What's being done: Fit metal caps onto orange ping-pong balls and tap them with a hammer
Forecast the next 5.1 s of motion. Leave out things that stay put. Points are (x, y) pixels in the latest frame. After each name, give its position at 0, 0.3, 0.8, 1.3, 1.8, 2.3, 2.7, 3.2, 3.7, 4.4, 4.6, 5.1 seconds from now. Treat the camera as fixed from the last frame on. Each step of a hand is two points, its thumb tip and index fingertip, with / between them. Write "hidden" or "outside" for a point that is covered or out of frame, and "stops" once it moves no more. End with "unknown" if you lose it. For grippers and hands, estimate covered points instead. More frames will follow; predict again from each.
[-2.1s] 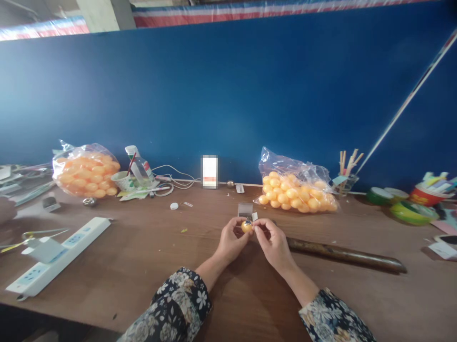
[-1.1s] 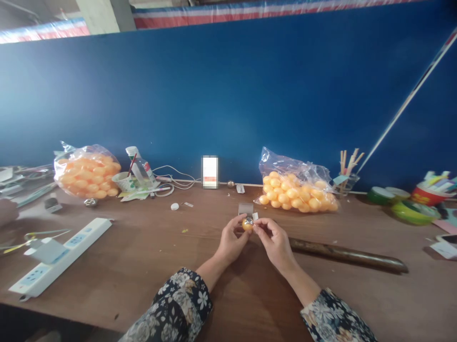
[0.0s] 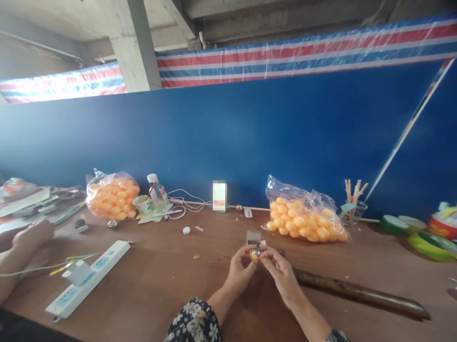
orange ping-pong ball with metal cap: (255, 255) (254, 255) (253, 254) (253, 254) (261, 265) (266, 282) (269, 287) (273, 288) (277, 284) (273, 286) (270, 286) (267, 290)
left hand: (259, 261)/(256, 249) (258, 261)/(256, 249) (258, 261)/(255, 249) (257, 260)/(255, 249) (267, 273)/(263, 259) (272, 295)/(266, 271) (275, 300)/(266, 276) (279, 300)/(271, 277) (280, 298)/(273, 271) (278, 303)/(271, 272) (272, 297)/(267, 271) (275, 308)/(266, 280)
right hand: (264, 258)/(262, 261) (262, 258)/(261, 261) (261, 258)/(260, 261) (260, 257)/(259, 258) (270, 270)/(268, 269) (282, 293)/(278, 287) (284, 296)/(279, 291) (288, 297)/(283, 294) (295, 298)/(290, 292) (291, 299)/(289, 301) (289, 300)/(288, 302) (287, 300)/(285, 302)

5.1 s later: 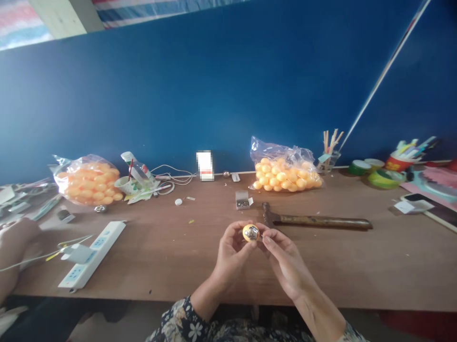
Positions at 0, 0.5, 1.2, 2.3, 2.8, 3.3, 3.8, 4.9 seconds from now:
left hand: (257, 244)/(249, 226) (245, 235)/(247, 223) (248, 243)/(242, 232) (259, 243)/(249, 226) (260, 244)/(250, 228) (259, 245)/(250, 228) (255, 245)/(247, 230) (252, 245)/(244, 231)
right hand: (266, 236)/(265, 238) (263, 235)/(264, 238) (256, 242)/(256, 242) (260, 241)/(260, 242) (260, 242)/(260, 245) (260, 241)/(259, 244) (257, 240)/(257, 245) (255, 240)/(254, 244)

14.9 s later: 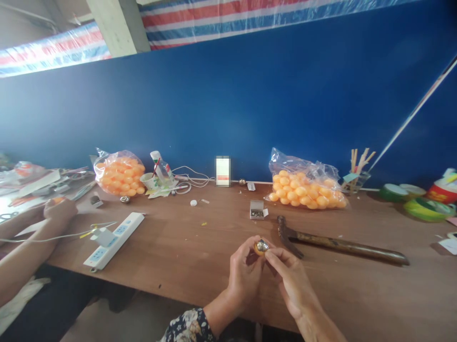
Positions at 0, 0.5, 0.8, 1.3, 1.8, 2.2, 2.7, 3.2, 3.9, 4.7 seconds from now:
orange ping-pong ball with metal cap: (261, 248) (262, 248) (260, 246) (254, 248) (252, 247) (250, 233) stops
left hand: (266, 257)/(262, 241) (267, 256)/(262, 240) (261, 250)/(259, 238) (255, 246)/(252, 238) (257, 247)/(254, 239) (254, 234)/(253, 225) (253, 236)/(252, 227) (255, 239)/(254, 228) (252, 236)/(253, 228) (252, 236)/(253, 229)
right hand: (267, 253)/(267, 256) (267, 251)/(274, 251) (270, 251)/(272, 249) unknown

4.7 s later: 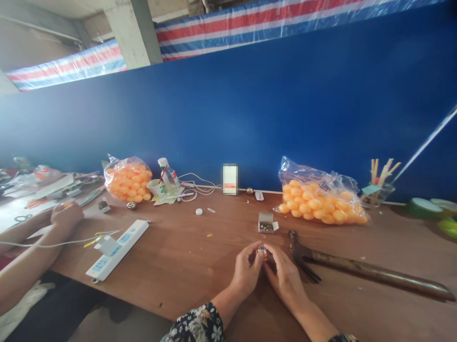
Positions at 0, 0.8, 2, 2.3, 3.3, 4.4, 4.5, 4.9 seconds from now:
orange ping-pong ball with metal cap: (262, 252) (262, 251) (262, 251) (262, 252) (267, 230) (250, 221) stops
left hand: (262, 252)/(263, 244) (265, 254)/(264, 243) (267, 257)/(263, 244) (265, 256)/(263, 244) (269, 231)/(268, 223) (250, 217)/(251, 214) stops
right hand: (268, 260)/(263, 247) (269, 261)/(264, 247) (270, 262)/(265, 247) (270, 262)/(264, 247) (266, 259)/(266, 247) (274, 248)/(270, 237) (279, 232)/(275, 225) (269, 222)/(266, 227)

